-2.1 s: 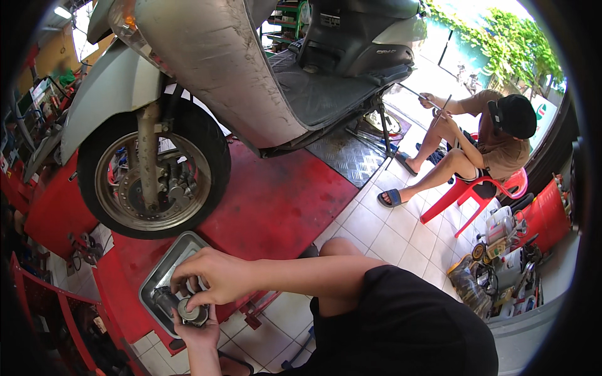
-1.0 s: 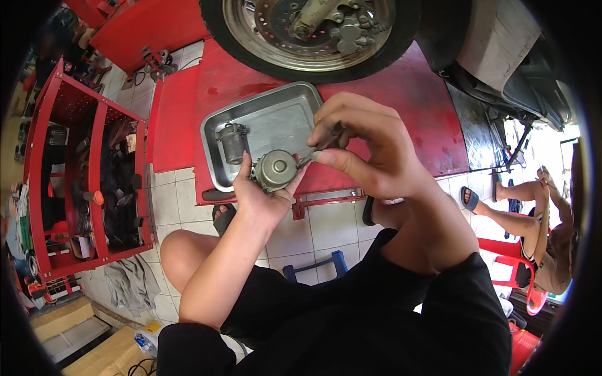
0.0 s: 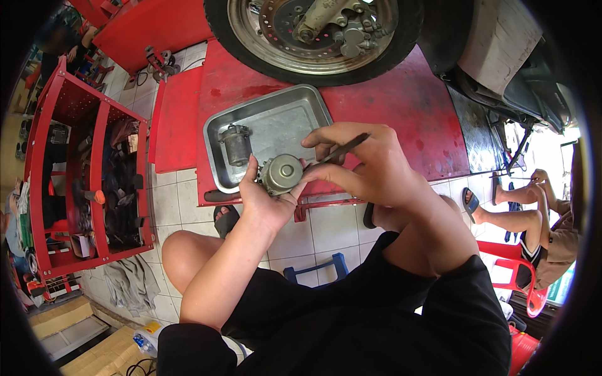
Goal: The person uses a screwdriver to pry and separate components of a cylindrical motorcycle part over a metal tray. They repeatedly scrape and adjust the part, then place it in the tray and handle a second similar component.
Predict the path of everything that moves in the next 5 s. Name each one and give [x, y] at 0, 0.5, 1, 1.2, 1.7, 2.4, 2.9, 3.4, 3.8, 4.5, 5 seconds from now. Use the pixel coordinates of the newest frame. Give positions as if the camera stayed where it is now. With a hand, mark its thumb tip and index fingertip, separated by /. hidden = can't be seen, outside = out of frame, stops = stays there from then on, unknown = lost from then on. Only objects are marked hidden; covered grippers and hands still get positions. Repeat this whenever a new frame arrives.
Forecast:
cylindrical metal starter motor: [281, 175] [281, 175] [280, 174] [280, 175] [283, 177] [234, 119] [206, 120] [203, 128] [187, 144] [201, 145] [200, 161]
long thin dark screwdriver: [337, 152] [335, 138] [329, 156] [334, 163] [330, 174] [414, 94] hidden hidden hidden hidden hidden
left hand: [254, 159]/[285, 153] [250, 158]/[284, 155] [248, 157]/[285, 154] [248, 156]/[285, 155] [248, 157]/[284, 158] [195, 125]/[225, 105] [171, 134]/[195, 108] [164, 139]/[185, 115] [156, 158]/[174, 130] [167, 158]/[193, 132] [168, 164]/[195, 141]
right hand: [325, 176]/[305, 129] [324, 162]/[308, 121] [321, 165]/[307, 154] [325, 172]/[313, 166] [321, 185]/[314, 176] [423, 83]/[421, 61] [491, 235]/[494, 213] [465, 242]/[466, 229] [478, 242]/[478, 230] [496, 244]/[496, 235] [474, 254]/[474, 248]

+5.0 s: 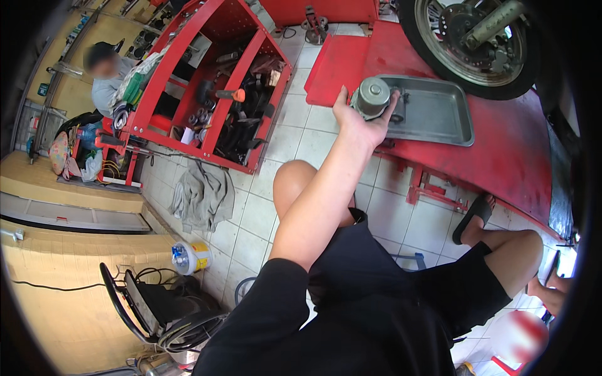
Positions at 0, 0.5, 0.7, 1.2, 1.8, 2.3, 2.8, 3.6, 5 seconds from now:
cylindrical metal starter motor: [372, 98] [352, 91] [358, 94] [351, 102] [385, 104] [364, 102] [374, 88] [360, 100] [378, 98]
long thin dark screwdriver: hidden hidden hidden hidden [497, 171] hidden [532, 305] [458, 122] [454, 103]
left hand: [344, 86]/[371, 82] [340, 83]/[366, 76] [344, 82]/[365, 74] [338, 91]/[360, 84] [362, 90]/[389, 87] [353, 94]/[379, 87] [354, 88]/[380, 84] [338, 94]/[360, 88] [371, 88]/[390, 84]
right hand: [544, 268]/[544, 264] [549, 252]/[549, 250] [549, 251]/[549, 251] unknown

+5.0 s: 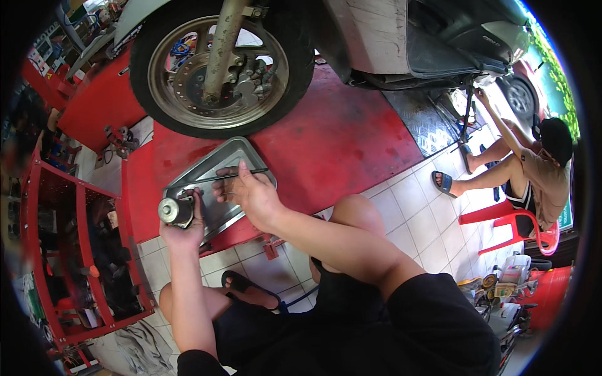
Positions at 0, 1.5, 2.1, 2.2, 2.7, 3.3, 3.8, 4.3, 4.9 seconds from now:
cylindrical metal starter motor: [176, 211] [191, 202] [193, 202] [194, 202] [195, 201] [196, 202] [197, 202] stops
left hand: [165, 207]/[178, 189] [181, 199]/[192, 182] [181, 198]/[194, 182] [183, 198]/[195, 181] [184, 198]/[196, 182] [185, 199]/[197, 186] stops
right hand: [244, 160]/[220, 175] [254, 153]/[234, 170] [250, 156]/[232, 172] [252, 155]/[233, 171] [252, 154]/[233, 171] [255, 152]/[235, 168] [260, 149]/[237, 166] [257, 151]/[236, 170] [256, 152]/[237, 169]

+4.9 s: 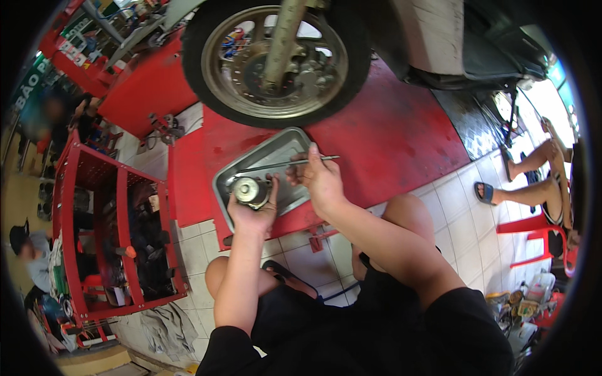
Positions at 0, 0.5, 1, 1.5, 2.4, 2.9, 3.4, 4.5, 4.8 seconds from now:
long thin dark screwdriver: [287, 164] [287, 166] [286, 166] [284, 167] [282, 168] [285, 167] [282, 171] [285, 170] [299, 150]
right hand: [314, 144]/[294, 160] [329, 141]/[309, 157] [325, 142]/[306, 158] [323, 143]/[303, 159] [315, 146]/[295, 163] [313, 148]/[293, 164] [307, 151]/[290, 167] [309, 149]/[291, 164] [317, 137]/[299, 148]

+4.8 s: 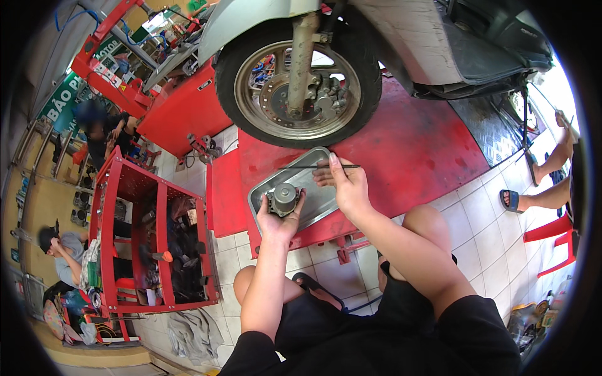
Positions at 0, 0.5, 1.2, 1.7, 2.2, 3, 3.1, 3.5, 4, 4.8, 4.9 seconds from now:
cylindrical metal starter motor: [284, 198] [305, 175] [314, 166] stops
long thin dark screwdriver: [320, 166] [332, 136] [344, 127] [345, 127] [346, 129] [350, 171] [352, 170] [371, 177] [361, 170] [371, 172] [365, 175]
left hand: [265, 195]/[282, 185] [311, 170]/[297, 164] [320, 174]/[308, 150] [319, 177]/[293, 150] [277, 204]/[268, 194] [310, 224]/[292, 206] [300, 220]/[281, 203] [286, 209]/[250, 195] [341, 209]/[328, 181] [325, 212]/[313, 182] [324, 202]/[306, 173]
right hand: [334, 154]/[320, 165] [344, 125]/[326, 136] [359, 114]/[339, 126] [359, 113]/[339, 126] [357, 115]/[342, 129] [341, 179]/[343, 153] [334, 188]/[342, 156] [332, 190]/[347, 155] [348, 188]/[333, 156] [357, 186]/[334, 158] [352, 188]/[328, 162]

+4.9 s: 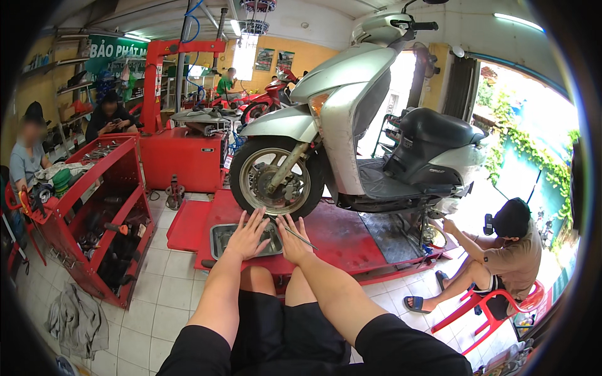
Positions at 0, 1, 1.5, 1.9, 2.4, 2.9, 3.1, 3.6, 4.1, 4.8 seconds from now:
long thin dark screwdriver: [297, 235] [282, 201] [293, 220] [311, 225] [312, 235] [301, 240] [295, 249] [281, 256] [276, 253] [290, 234]
left hand: [268, 240]/[267, 217] [244, 204]/[247, 178] [244, 208]/[244, 183] [215, 231]/[211, 208] [224, 252]/[214, 250] [225, 259]/[214, 255] [230, 256]/[223, 250] [254, 262]/[254, 256] stops
right hand: [286, 243]/[279, 219] [276, 206]/[257, 189] [287, 222]/[271, 209] [307, 232]/[290, 216] [309, 244]/[296, 224] [285, 248]/[285, 224] [286, 257]/[279, 253] [283, 267]/[278, 264] [278, 262]/[276, 258] [280, 236]/[282, 232]

